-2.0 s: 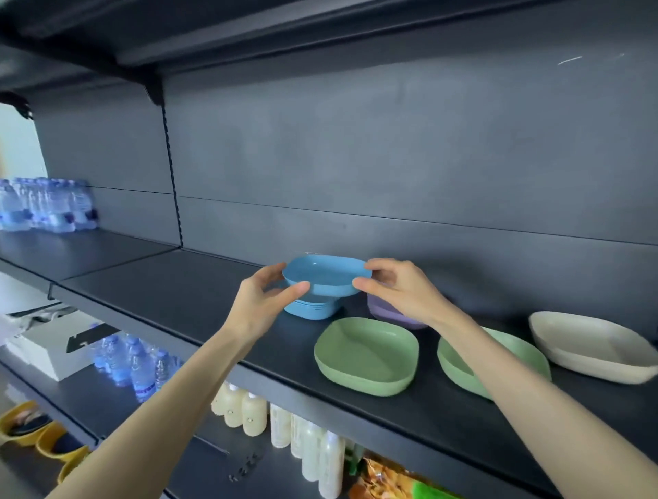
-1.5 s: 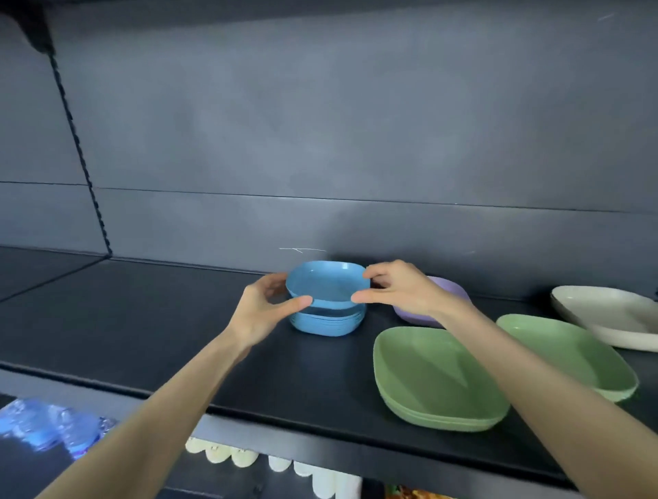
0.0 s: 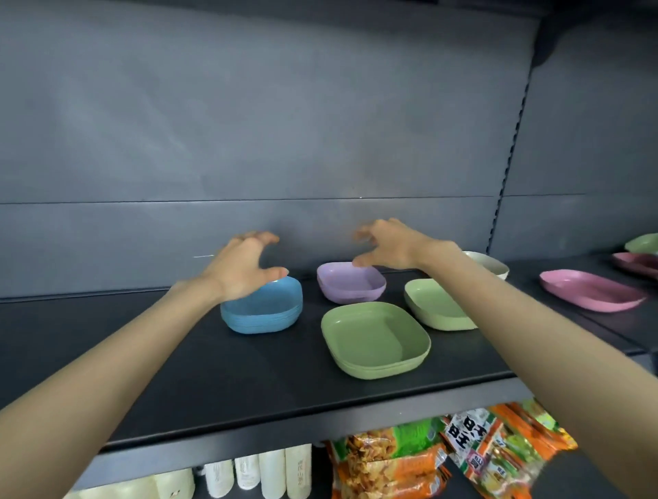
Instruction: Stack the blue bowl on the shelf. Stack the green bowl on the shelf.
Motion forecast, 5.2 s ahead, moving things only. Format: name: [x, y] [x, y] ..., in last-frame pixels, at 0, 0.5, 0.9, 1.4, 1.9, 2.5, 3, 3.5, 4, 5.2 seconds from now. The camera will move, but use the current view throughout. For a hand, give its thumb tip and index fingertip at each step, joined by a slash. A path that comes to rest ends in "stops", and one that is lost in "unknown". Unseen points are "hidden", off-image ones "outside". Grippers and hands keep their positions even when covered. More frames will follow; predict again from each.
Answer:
small green bowl: hidden hidden hidden outside outside outside outside outside outside [461, 281]
left hand: [288, 270]/[276, 233] [520, 242]/[507, 196] outside outside outside outside outside outside outside [490, 296]/[446, 280]
right hand: [352, 260]/[352, 234] [600, 245]/[592, 209] outside outside outside outside outside outside outside [499, 286]/[496, 271]

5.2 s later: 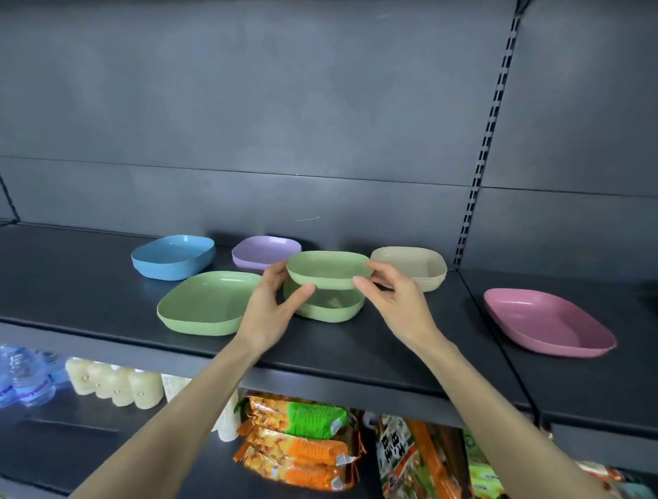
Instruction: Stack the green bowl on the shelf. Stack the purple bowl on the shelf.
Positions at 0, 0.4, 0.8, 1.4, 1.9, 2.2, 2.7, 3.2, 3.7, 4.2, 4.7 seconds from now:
small green bowl: [329, 269] [329, 279] [332, 285] [334, 287] [340, 291] stops
left hand: [317, 285]/[302, 263] [310, 298]/[300, 271] [307, 303]/[304, 291] [307, 303]/[303, 294] [356, 269]/[354, 234] [503, 248]/[503, 195] outside outside outside outside outside
right hand: [355, 280]/[361, 263] [347, 295]/[359, 274] [347, 301]/[363, 282] [345, 310]/[360, 291] [428, 283]/[437, 258] [610, 257]/[612, 211] outside outside outside outside outside

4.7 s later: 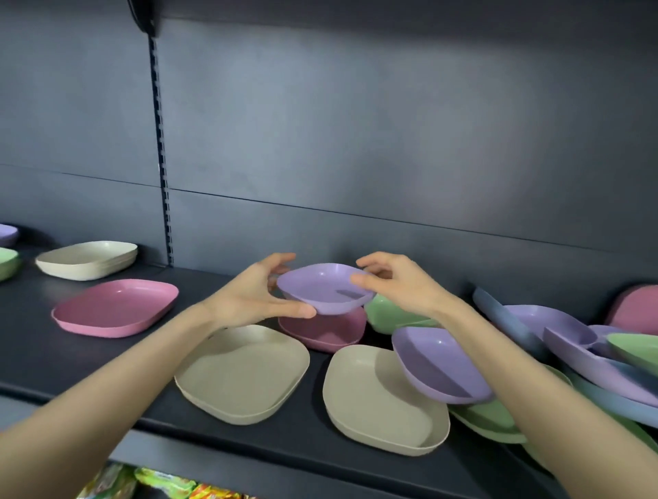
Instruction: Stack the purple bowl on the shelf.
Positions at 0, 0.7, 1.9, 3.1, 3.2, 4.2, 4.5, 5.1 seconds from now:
purple bowl: [325, 287] [55, 249] outside outside outside outside stops
left hand: [318, 318]/[299, 255] outside outside outside outside outside outside outside/[23, 191]
right hand: [351, 276]/[353, 263] [89, 233]/[104, 220] outside outside outside outside/[6, 204] outside/[22, 166] [54, 276]/[115, 227]

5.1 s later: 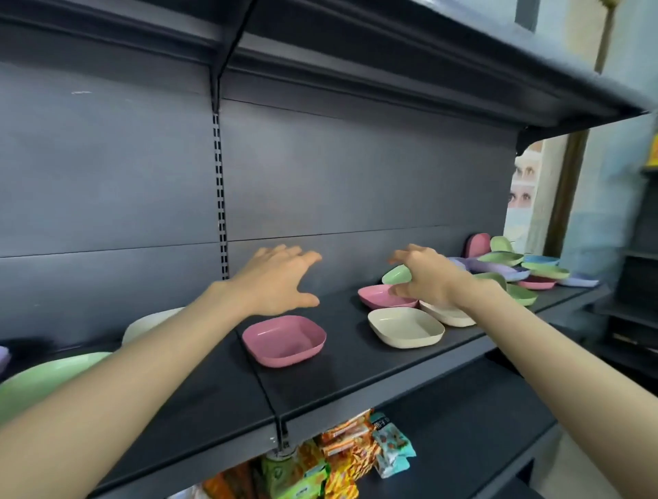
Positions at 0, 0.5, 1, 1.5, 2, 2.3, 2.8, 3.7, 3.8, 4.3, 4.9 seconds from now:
purple bowl: [455, 288] [455, 288] [455, 288] [453, 289] [449, 290] [438, 271] [387, 257] [80, 317] [38, 318] outside outside
left hand: [325, 292]/[324, 248] [401, 264]/[398, 234] [434, 271]/[428, 251] [469, 292]/[445, 272] [475, 294]/[442, 276] [463, 278]/[442, 261] [427, 263]/[393, 251] [117, 347]/outside [45, 345]/outside outside outside
right hand: [387, 285]/[384, 254] [437, 266]/[435, 247] [460, 267]/[458, 253] [470, 280]/[460, 267] [469, 279]/[460, 271] [467, 259]/[458, 253] [437, 248]/[431, 239] [167, 297]/[161, 281] [121, 298]/[120, 281] outside outside

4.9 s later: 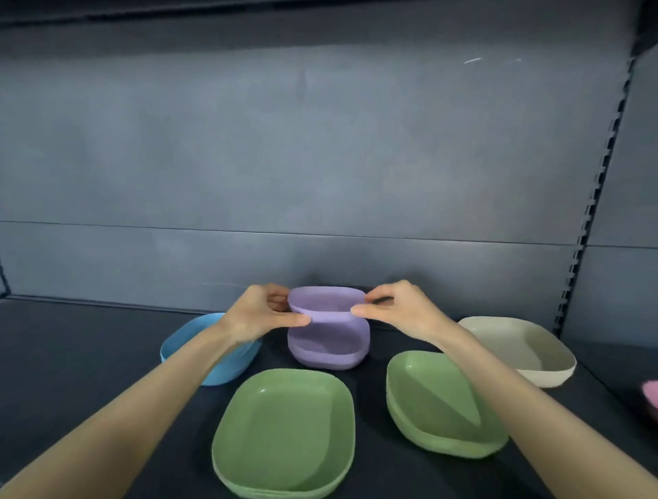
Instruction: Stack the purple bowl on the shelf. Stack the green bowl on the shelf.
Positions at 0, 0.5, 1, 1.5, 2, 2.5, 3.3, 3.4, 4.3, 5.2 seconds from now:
purple bowl: [328, 302] [325, 324] [326, 332] [332, 340] stops
left hand: [307, 323]/[298, 298] [300, 350]/[299, 326] [308, 354]/[293, 337] [330, 305]/[330, 271] [607, 270]/[601, 200] outside outside outside outside outside
right hand: [351, 310]/[360, 302] [342, 339]/[363, 332] [344, 347]/[366, 340] [395, 314]/[407, 285] outside outside outside outside outside outside

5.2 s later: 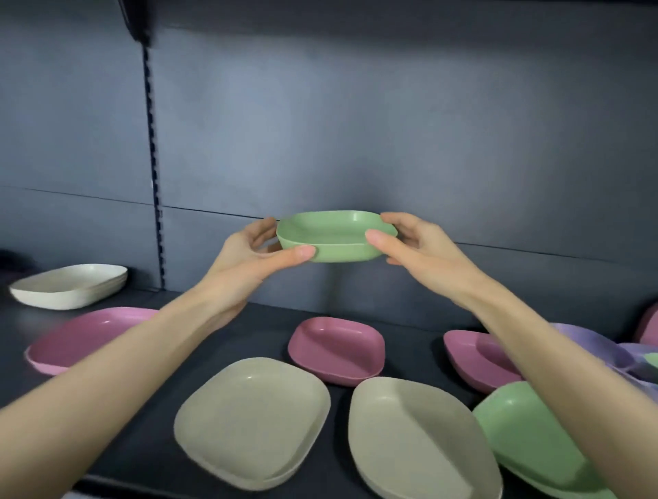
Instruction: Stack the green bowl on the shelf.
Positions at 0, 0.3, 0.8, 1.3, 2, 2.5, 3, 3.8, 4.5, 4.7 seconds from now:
larger green bowl: [336, 235] [211, 228] outside outside outside outside outside outside outside outside
left hand: [318, 259]/[287, 215] [138, 252]/[141, 214] outside outside outside outside outside outside outside outside
right hand: [366, 235]/[373, 221] [196, 217]/[235, 199] outside outside outside outside outside outside outside outside

